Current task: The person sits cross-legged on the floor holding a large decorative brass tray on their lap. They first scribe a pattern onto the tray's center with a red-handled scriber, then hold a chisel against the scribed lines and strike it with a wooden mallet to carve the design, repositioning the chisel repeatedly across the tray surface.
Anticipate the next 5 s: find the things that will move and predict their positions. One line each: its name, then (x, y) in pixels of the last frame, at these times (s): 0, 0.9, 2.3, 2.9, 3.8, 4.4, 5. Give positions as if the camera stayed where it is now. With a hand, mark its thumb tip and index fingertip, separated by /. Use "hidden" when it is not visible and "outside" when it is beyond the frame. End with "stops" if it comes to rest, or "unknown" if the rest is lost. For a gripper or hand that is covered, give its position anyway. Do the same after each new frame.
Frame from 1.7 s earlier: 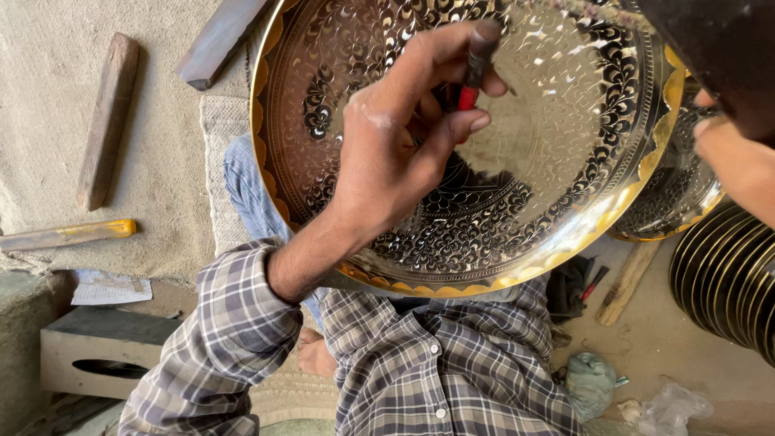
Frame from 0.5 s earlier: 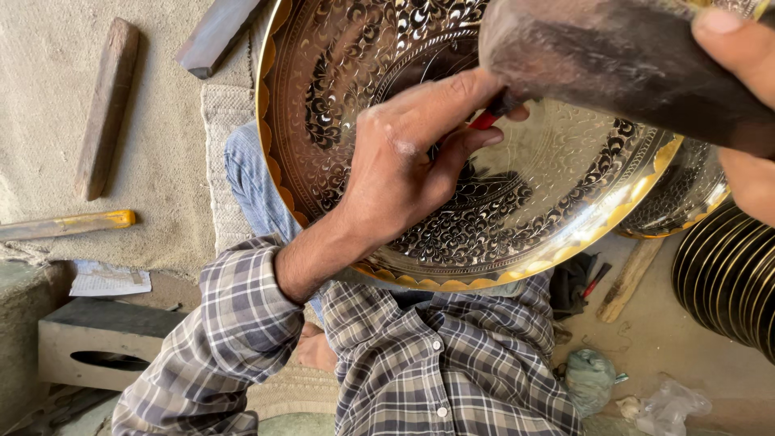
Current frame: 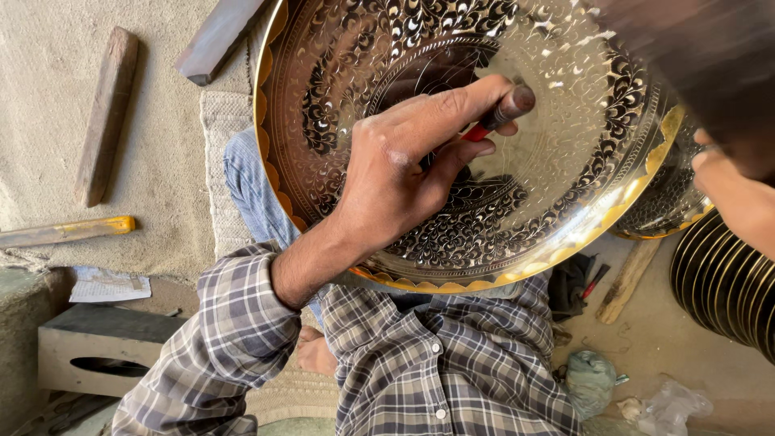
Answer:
metal chisel with red band: (496, 116) (561, 169) (556, 179) (559, 156) (537, 176) (532, 168) (565, 91)
dark wooden mallet block: (702, 67) (667, 273) (684, 266) (666, 237) (646, 245) (694, 252) (703, 207)
left hand: (475, 139)/(497, 98) (516, 181)/(607, 161) (513, 197)/(613, 178) (521, 171)/(599, 153) (503, 194)/(581, 180) (496, 185)/(578, 160) (529, 124)/(598, 56)
right hand: (690, 145)/(712, 132) (574, 258)/(679, 250) (591, 274)/(693, 269) (584, 270)/(681, 265) (594, 272)/(704, 273) (615, 273)/(679, 248) (620, 253)/(738, 246)

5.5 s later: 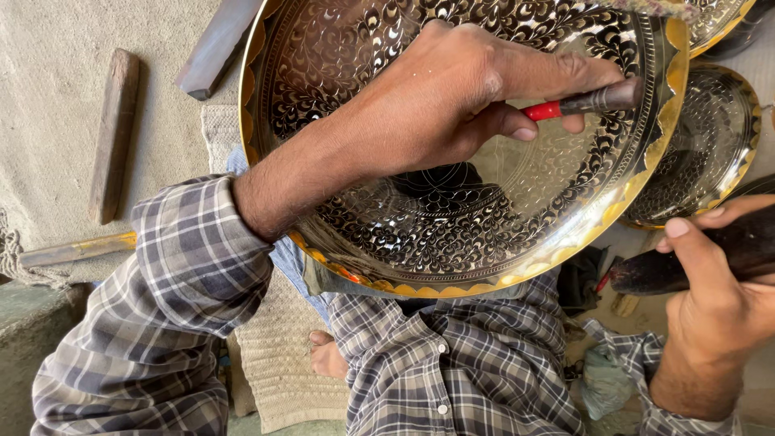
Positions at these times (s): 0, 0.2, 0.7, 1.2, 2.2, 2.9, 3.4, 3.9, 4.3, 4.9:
metal chisel with red band: (572, 105) (571, 100) (569, 98) (560, 107) (538, 131) (527, 134) (449, 56) (426, 68) (436, 75) (433, 78)
dark wooden mallet block: (714, 252) (733, 139) (738, 200) (698, 121) (680, 144) (731, 115) (753, 80) outside outside outside
left hand: (533, 124)/(619, 71) (534, 121)/(620, 67) (515, 115)/(604, 69) (511, 129)/(589, 75) (503, 146)/(570, 103) (486, 146)/(558, 103) (469, 84)/(451, 19) (447, 85)/(418, 45) (453, 91)/(422, 53) (459, 95)/(426, 62)
right hand: (673, 226)/(701, 233) (664, 217)/(690, 223) (670, 205)/(689, 208) (673, 205)/(692, 207) (689, 218)/(701, 219) (680, 202)/(702, 192) (686, 168)/(701, 173) (715, 25)/(700, 17) outside outside

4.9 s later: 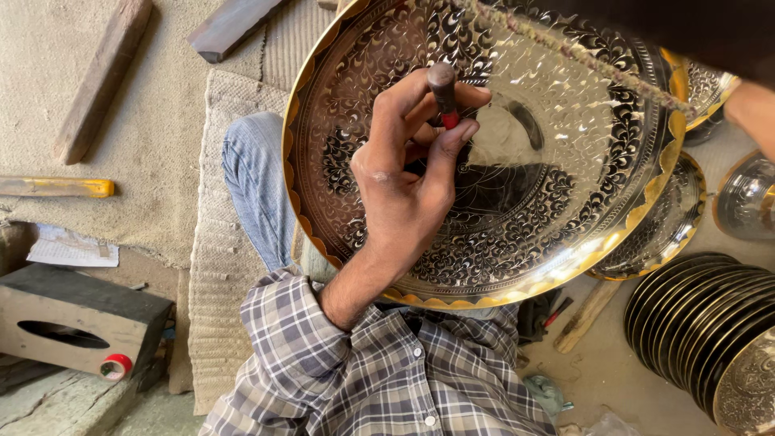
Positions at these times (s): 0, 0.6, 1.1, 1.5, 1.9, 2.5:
metal chisel with red band: (446, 99) (446, 104) (449, 116) (461, 120) (456, 122) (456, 127)
dark wooden mallet block: (684, 30) (718, 29) (613, 43) (691, 52) (702, 63) (622, 76)
left hand: (465, 120)/(444, 83) (464, 125)/(441, 84) (469, 133)/(447, 95) (468, 135)/(459, 102) (471, 140)/(453, 109) (470, 144)/(452, 114)
right hand: (559, 52)/(554, 46) (586, 67)/(581, 61) (645, 94)/(643, 87) (613, 94)/(614, 86) (548, 83)/(549, 75) (592, 118)/(595, 110)

